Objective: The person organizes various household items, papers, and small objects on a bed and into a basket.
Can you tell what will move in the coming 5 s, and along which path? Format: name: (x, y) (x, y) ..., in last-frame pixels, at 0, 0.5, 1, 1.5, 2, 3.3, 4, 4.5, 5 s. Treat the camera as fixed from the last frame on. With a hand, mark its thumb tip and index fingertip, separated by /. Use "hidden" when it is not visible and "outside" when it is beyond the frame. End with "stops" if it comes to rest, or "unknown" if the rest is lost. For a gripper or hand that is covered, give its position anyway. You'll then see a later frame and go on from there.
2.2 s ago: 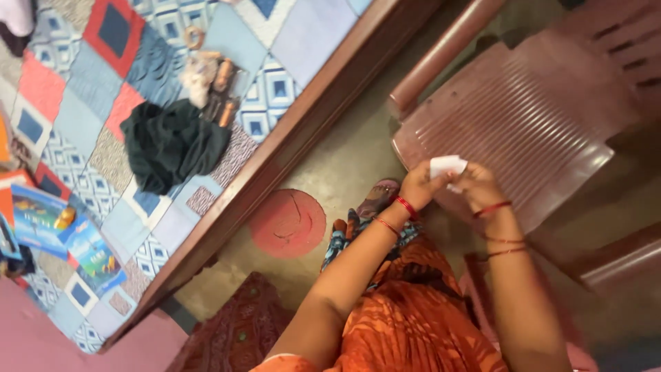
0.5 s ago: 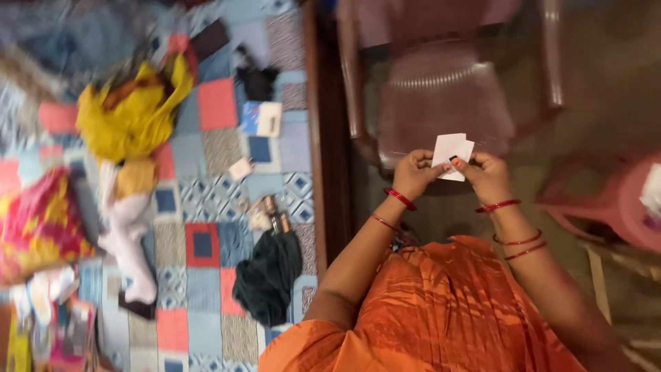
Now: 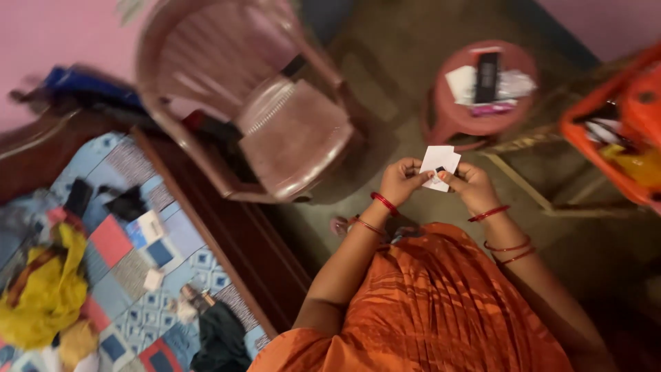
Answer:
small white paper slips: (439, 167) (573, 163) outside outside outside outside outside outside hidden
left hand: (430, 173)/(428, 167) (560, 155)/(561, 151) (656, 74)/outside outside outside outside outside (598, 0)/outside (479, 33)/(477, 28)
right hand: (443, 173)/(439, 170) (573, 170)/(575, 162) outside outside outside outside outside outside (540, 17)/(546, 10)

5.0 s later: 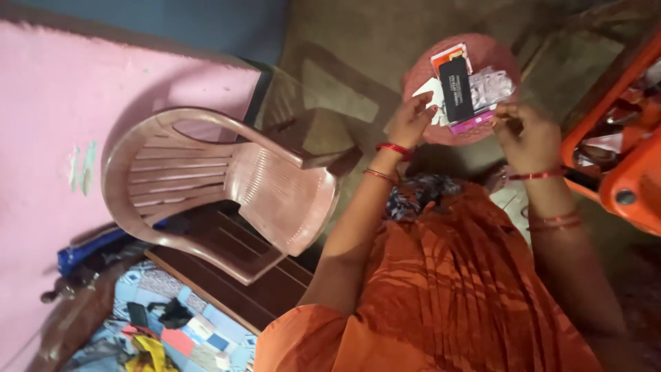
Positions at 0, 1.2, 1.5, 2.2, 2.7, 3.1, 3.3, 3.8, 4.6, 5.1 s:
black spectacle case: (455, 89) (455, 84) (449, 108) (490, 176) (539, 255) (548, 235) (544, 235) (541, 236) (555, 238) (547, 225)
left hand: (435, 109)/(432, 94) (432, 143)/(430, 134) (432, 107)/(445, 104) (489, 142)/(531, 170) (553, 238)/(578, 263) (539, 215)/(580, 226) (534, 211)/(574, 228) (537, 205)/(554, 225) (549, 239)/(558, 217) (552, 222)/(553, 215)
right hand: (494, 122)/(500, 111) (445, 108)/(480, 82) (447, 133)/(473, 105) (531, 235)/(557, 207) (563, 315)/(601, 283) (551, 296)/(611, 288) (550, 297)/(603, 286) (582, 301)/(575, 280) (582, 305)/(597, 283) (562, 291)/(598, 277)

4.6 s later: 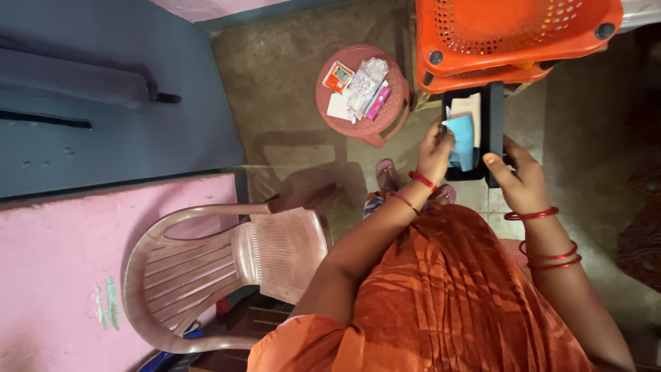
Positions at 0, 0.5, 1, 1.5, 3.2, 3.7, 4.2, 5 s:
black spectacle case: (472, 133) (453, 128) (455, 121) (451, 137) (439, 120) (449, 120) (454, 121) hidden
left hand: (452, 133)/(447, 113) (440, 118)/(443, 114) (428, 112)/(444, 110) (449, 125)/(449, 122) (435, 133)/(426, 114) (441, 135)/(432, 114) (451, 134)/(442, 116) (469, 110)/(469, 92)
right hand: (488, 156)/(499, 135) (458, 155)/(484, 127) (443, 152)/(481, 117) (467, 156)/(460, 154) unknown

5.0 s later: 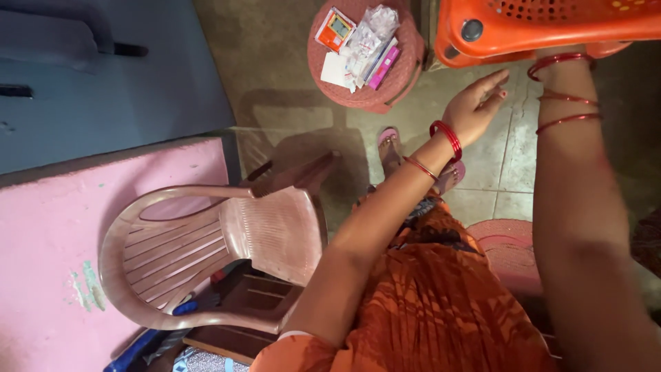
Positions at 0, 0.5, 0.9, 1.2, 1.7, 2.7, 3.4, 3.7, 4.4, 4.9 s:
pink medicine box: (383, 67) (383, 67) (383, 67) (383, 67) (388, 86) (382, 98) (355, 106) (523, 22) outside outside
long white and blue box: (377, 62) (377, 62) (377, 62) (377, 62) (377, 62) (370, 81) (333, 92) (434, 20) outside outside
left hand: (504, 94)/(505, 70) (490, 102)/(490, 80) (432, 127)/(432, 110) (397, 134)/(394, 120) (371, 117)/(367, 108) (364, 103)/(359, 93) (342, 113)/(339, 104) (426, 60)/(425, 54) outside outside

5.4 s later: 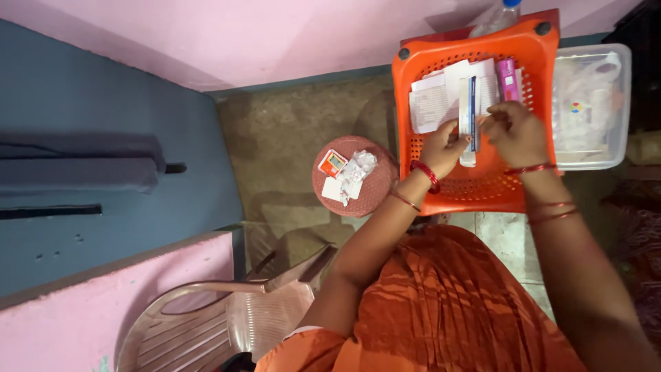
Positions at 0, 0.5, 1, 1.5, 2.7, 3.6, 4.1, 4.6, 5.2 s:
long white and blue box: (469, 119) (482, 89) (484, 85) (442, 112) stops
clear plastic bag of white packets: (357, 170) (357, 170) (357, 170) (357, 170) (357, 170) (324, 170) (302, 188) (385, 134) (421, 97)
left hand: (470, 138)/(467, 123) (475, 123)/(484, 113) (491, 115)/(491, 114) (390, 150)/(394, 136) (299, 189)/(303, 186) (305, 191)/(304, 183) (294, 194)/(295, 182) (333, 164)/(338, 143) (383, 150)/(380, 128)
right hand: (480, 121)/(493, 109) (479, 107)/(492, 94) (488, 114)/(487, 104) (401, 163)/(397, 146) (349, 188)/(351, 188) (323, 178)/(327, 174) (297, 194)/(300, 183) (382, 145)/(394, 129) (420, 116)/(433, 107)

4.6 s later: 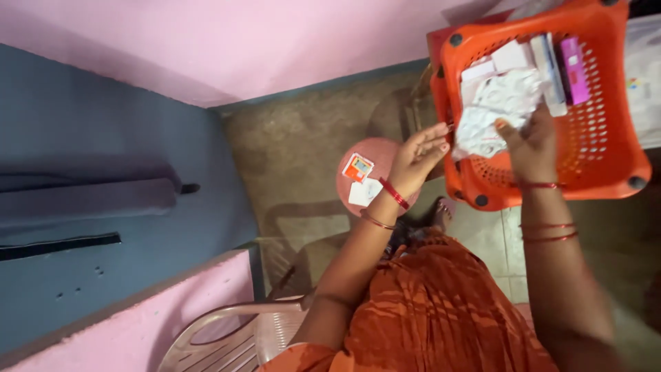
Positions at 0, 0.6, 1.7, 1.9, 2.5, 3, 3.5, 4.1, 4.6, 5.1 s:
clear plastic bag of white packets: (498, 112) (506, 76) (490, 85) stops
orange ORS sachets: (357, 167) (357, 167) (357, 167) (357, 167) (357, 167) (357, 167) (360, 178) (343, 179) (355, 193) (369, 180)
small yellow and grey packet: (362, 165) (362, 165) (362, 165) (362, 165) (362, 165) (362, 165) (365, 172) (389, 172) (386, 193) hidden
left hand: (442, 149)/(442, 127) (488, 131)/(476, 109) (406, 152)/(403, 134) (364, 174)/(360, 160) (348, 208)/(346, 200) (357, 199)/(353, 196) (352, 184)/(348, 182) (328, 184)/(326, 180) (325, 209)/(327, 205) (342, 194)/(339, 183)
right hand: (496, 124)/(510, 105) (510, 94)/(518, 86) (462, 133)/(458, 119) (409, 168)/(402, 160) (382, 200)/(382, 195) (363, 182)/(365, 174) (359, 173)/(360, 166) (377, 174)/(384, 161) (372, 180)/(367, 184) (375, 185)/(374, 184)

